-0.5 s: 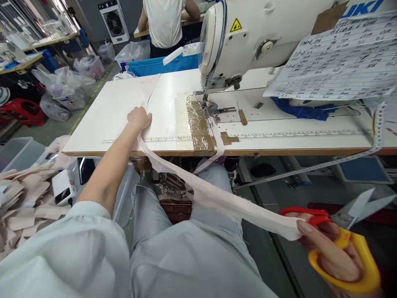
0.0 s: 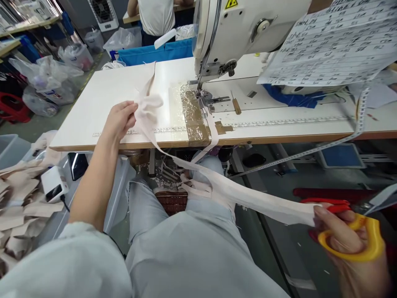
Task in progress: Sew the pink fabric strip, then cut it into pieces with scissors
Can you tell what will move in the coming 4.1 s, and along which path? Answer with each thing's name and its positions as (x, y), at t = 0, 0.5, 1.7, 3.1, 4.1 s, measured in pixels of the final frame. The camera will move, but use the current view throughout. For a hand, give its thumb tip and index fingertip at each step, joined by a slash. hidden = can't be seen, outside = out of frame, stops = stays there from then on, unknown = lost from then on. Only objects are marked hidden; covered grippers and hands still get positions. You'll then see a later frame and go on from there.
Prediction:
scissors with red and yellow handles: (350, 223) hidden (190, 200) (203, 204) (202, 207)
long pink fabric strip: (163, 151) (154, 138) (158, 138) (159, 129) (151, 135)
left hand: (139, 110)/(138, 113) (160, 183)/(161, 182) (166, 192)/(166, 197) (161, 163)/(158, 157) (173, 195)/(174, 200)

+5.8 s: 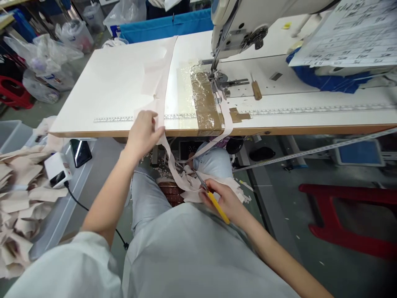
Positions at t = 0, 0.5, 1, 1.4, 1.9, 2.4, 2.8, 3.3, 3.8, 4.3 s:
scissors with red and yellow handles: (212, 197) (354, 214) (250, 210) (199, 200) (192, 198) (190, 196) (206, 204) (208, 200) (208, 193) (198, 162)
long pink fabric strip: (159, 120) (154, 140) (157, 128) (156, 129) (155, 129) (157, 124) (159, 116) (159, 116) (158, 125) (162, 130)
left hand: (163, 130)/(159, 123) (152, 105)/(153, 115) (165, 189)/(166, 192) (167, 192)/(169, 197) (167, 194)/(167, 198) (168, 192)/(168, 200) (160, 154)/(153, 145) (149, 168)/(146, 163) (166, 156)/(166, 161) (171, 157)/(173, 153)
right hand: (199, 194)/(207, 197) (314, 202)/(320, 214) (232, 207)/(244, 212) (187, 206)/(200, 205) (184, 203)/(199, 197) (186, 197)/(198, 195) (193, 205)/(206, 205) (195, 203)/(208, 204) (198, 191)/(209, 193) (200, 161)/(202, 159)

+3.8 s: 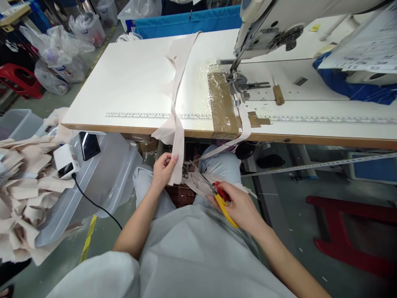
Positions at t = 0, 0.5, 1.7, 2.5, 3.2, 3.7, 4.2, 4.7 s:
scissors with red and yellow handles: (219, 197) (211, 164) (212, 165) (221, 166) (233, 196) (224, 204) (218, 199) (213, 200)
long pink fabric strip: (174, 123) (179, 129) (184, 127) (186, 127) (154, 121) (169, 119) stops
left hand: (177, 155)/(176, 160) (185, 157)/(185, 153) (182, 159)/(184, 157) (182, 162)/(184, 160) (154, 201)/(161, 189) (192, 187)/(190, 189) (186, 183)/(185, 189) (184, 185)/(185, 192)
right hand: (208, 194)/(219, 197) (213, 164)/(215, 162) (215, 165)/(216, 163) (211, 163)/(228, 170) (217, 192)/(230, 199) (210, 203)/(222, 204) (204, 203)/(222, 200) (200, 204)/(220, 203)

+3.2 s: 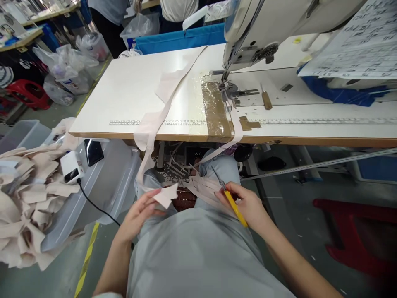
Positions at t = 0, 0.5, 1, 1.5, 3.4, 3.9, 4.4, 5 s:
scissors with red and yellow handles: (230, 196) (221, 204) (215, 199) (211, 201) hidden (207, 187) (198, 184) (195, 185)
long pink fabric strip: (152, 128) (162, 126) (162, 126) (162, 127) (164, 121) (168, 124) stops
left hand: (154, 202)/(161, 192) (189, 187)/(188, 190) (184, 185)/(184, 191) (182, 186)/(184, 193) (174, 168)/(174, 173) (174, 177)/(174, 183) stops
right hand: (214, 193)/(227, 199) (207, 204)/(219, 204) (202, 203)/(219, 201) (199, 205)/(218, 204) unknown

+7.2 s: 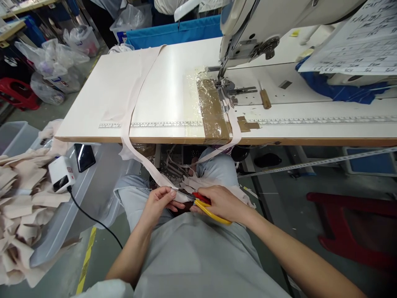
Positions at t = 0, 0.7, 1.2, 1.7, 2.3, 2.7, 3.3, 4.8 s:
scissors with red and yellow handles: (201, 202) (246, 216) (251, 217) (257, 217) (200, 200) (197, 200) (194, 199) (207, 206)
long pink fabric strip: (125, 132) (136, 131) (144, 140) (165, 131) (167, 132) (167, 131) (168, 129) (118, 127)
left hand: (177, 191)/(175, 196) (137, 107)/(138, 98) (130, 126)/(135, 136) (175, 187)/(174, 189) (169, 192)/(170, 198) (171, 192)/(171, 198) (171, 192)/(172, 198) (179, 192)/(179, 198)
right hand: (191, 208)/(208, 204) (226, 212)/(233, 216) unknown

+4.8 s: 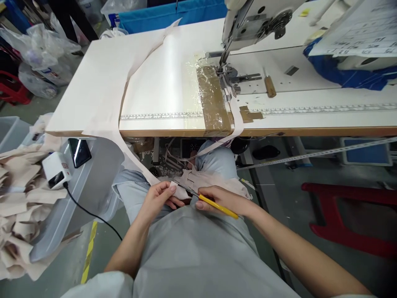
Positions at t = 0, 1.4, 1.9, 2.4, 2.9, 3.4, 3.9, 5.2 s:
scissors with red and yellow handles: (207, 199) (215, 195) (210, 195) (205, 194) (200, 194) (195, 192) (192, 191) (219, 196)
long pink fabric strip: (112, 120) (112, 121) (129, 127) (169, 120) (169, 122) (169, 121) (169, 120) (148, 120)
left hand: (178, 186)/(178, 192) (166, 149)/(165, 149) (127, 88)/(133, 102) (169, 185)/(169, 187) (169, 187)/(170, 190) (169, 187)/(170, 191) (170, 187)/(170, 193) (169, 185)/(172, 182)
right hand: (193, 204)/(209, 203) (201, 192)/(209, 195) unknown

